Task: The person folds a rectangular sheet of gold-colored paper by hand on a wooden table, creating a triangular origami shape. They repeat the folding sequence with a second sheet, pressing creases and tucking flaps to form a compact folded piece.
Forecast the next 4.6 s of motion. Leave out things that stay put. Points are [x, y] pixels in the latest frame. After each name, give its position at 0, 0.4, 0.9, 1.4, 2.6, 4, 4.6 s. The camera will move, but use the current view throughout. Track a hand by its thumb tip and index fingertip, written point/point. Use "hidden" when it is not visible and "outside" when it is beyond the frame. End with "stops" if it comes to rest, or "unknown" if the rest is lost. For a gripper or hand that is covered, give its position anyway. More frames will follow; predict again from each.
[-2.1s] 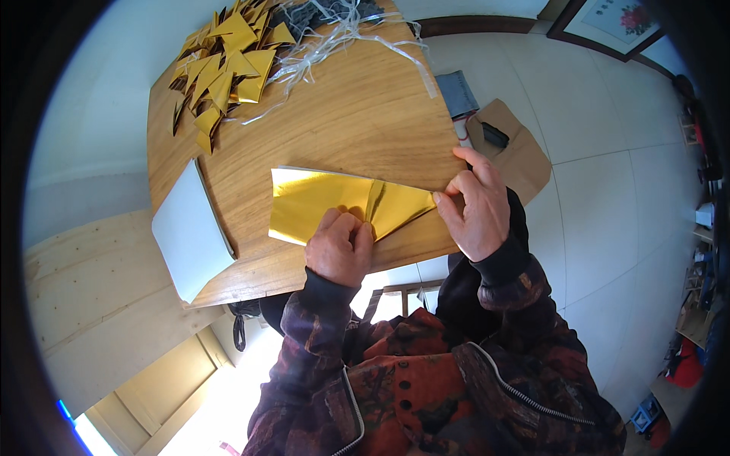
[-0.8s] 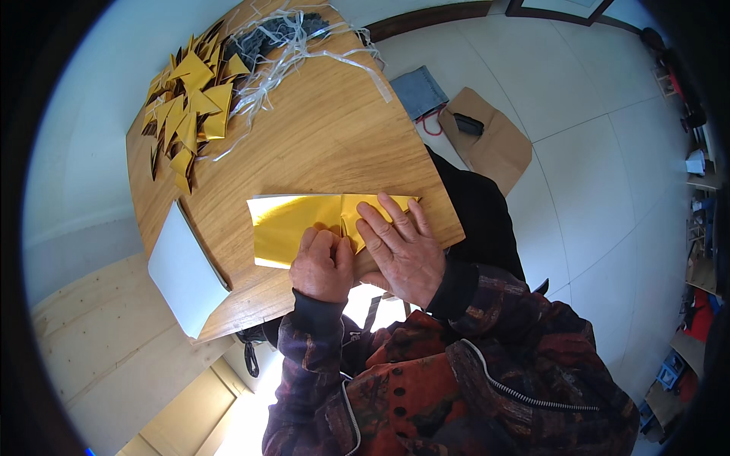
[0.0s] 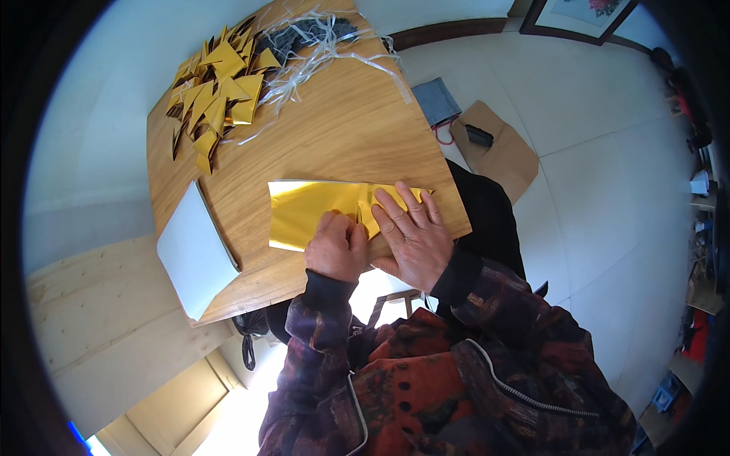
gold paper sheet: [344, 205] [345, 202] [341, 196] [333, 198] [342, 199] [375, 222] [360, 204]
left hand: [358, 226]/[351, 233] [356, 220]/[350, 226] [357, 214]/[351, 218] [366, 235]/[357, 215] [370, 261]/[369, 233] [330, 215]/[331, 196] [337, 217]/[331, 196]
right hand: [378, 263]/[376, 209] [375, 252]/[377, 203] [377, 245]/[378, 195] [382, 245]/[369, 204] [437, 167]/[435, 140] [393, 193]/[388, 192] [359, 227]/[354, 177]

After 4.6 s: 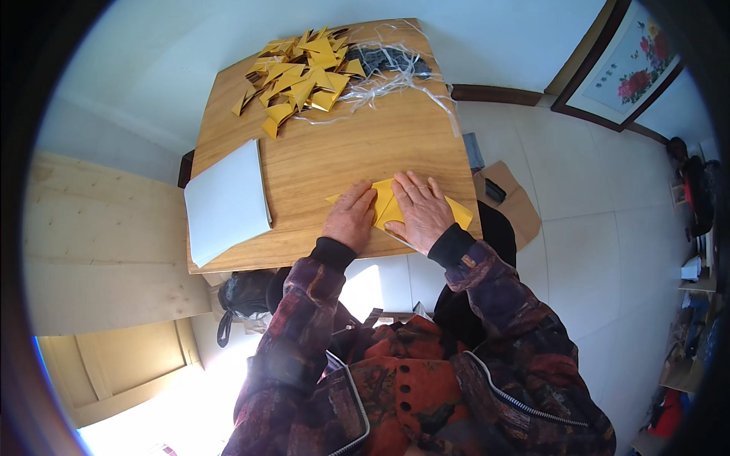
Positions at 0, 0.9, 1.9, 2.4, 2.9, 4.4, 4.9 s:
gold paper sheet: [395, 205] [408, 211] [407, 208] [402, 199] stops
left hand: [372, 211]/[374, 191] [388, 227]/[395, 199] [404, 242]/[408, 238] [402, 229]/[398, 234] [400, 219]/[393, 223] [396, 228]/[385, 233] [400, 226]/[387, 232]
right hand: [387, 225]/[396, 183] [444, 255]/[446, 222] [449, 250]/[446, 231] [462, 222]/[467, 218] [462, 217]/[473, 218] [408, 259]/[415, 213] [405, 261]/[415, 212]

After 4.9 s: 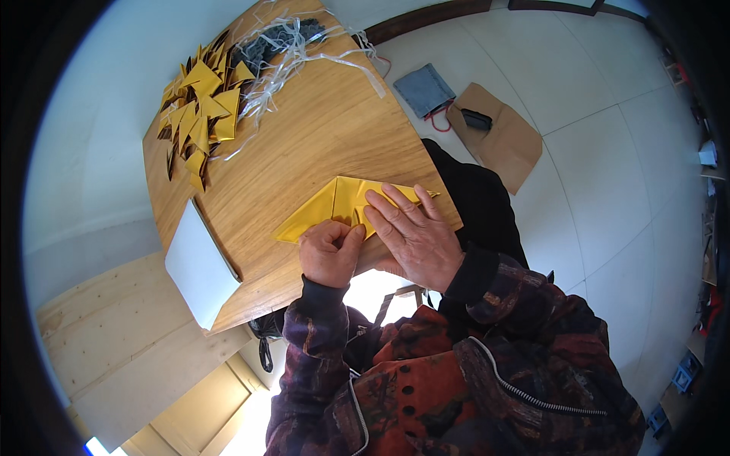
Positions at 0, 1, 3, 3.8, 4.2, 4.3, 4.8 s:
left hand: [361, 230]/[350, 242] [363, 231]/[352, 242] [357, 224]/[350, 229] [370, 264]/[369, 221] stops
right hand: [382, 265]/[369, 211] [379, 266]/[373, 209] [383, 255]/[369, 201] [387, 234]/[376, 186] [383, 216]/[380, 174] [389, 211]/[383, 172] [436, 180]/[424, 148]

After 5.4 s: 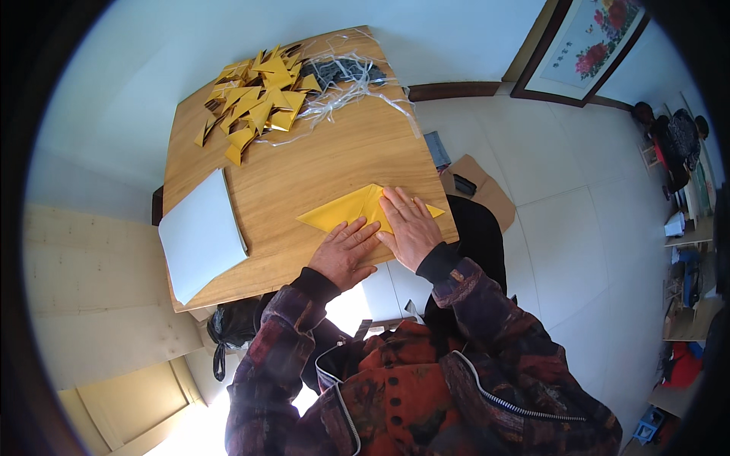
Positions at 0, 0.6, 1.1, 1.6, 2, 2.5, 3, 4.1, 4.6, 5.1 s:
gold paper sheet: [371, 207] [368, 209] [368, 211] [371, 212] [367, 212] [351, 205] [358, 234] [357, 226] stops
left hand: [371, 270]/[379, 234] [360, 282]/[370, 246] [357, 282]/[369, 250] [333, 221]/[334, 205] [329, 215]/[322, 198] [313, 221]/[309, 215] [329, 263]/[333, 253] [329, 231]/[333, 217] stops
right hand: [379, 234]/[384, 200] [374, 236]/[384, 193] [389, 228]/[391, 191] [404, 219]/[401, 192] [396, 223]/[400, 191] [389, 203]/[390, 188] [392, 245]/[382, 219] [393, 248]/[380, 218] [394, 255]/[386, 224] [385, 264]/[377, 222]

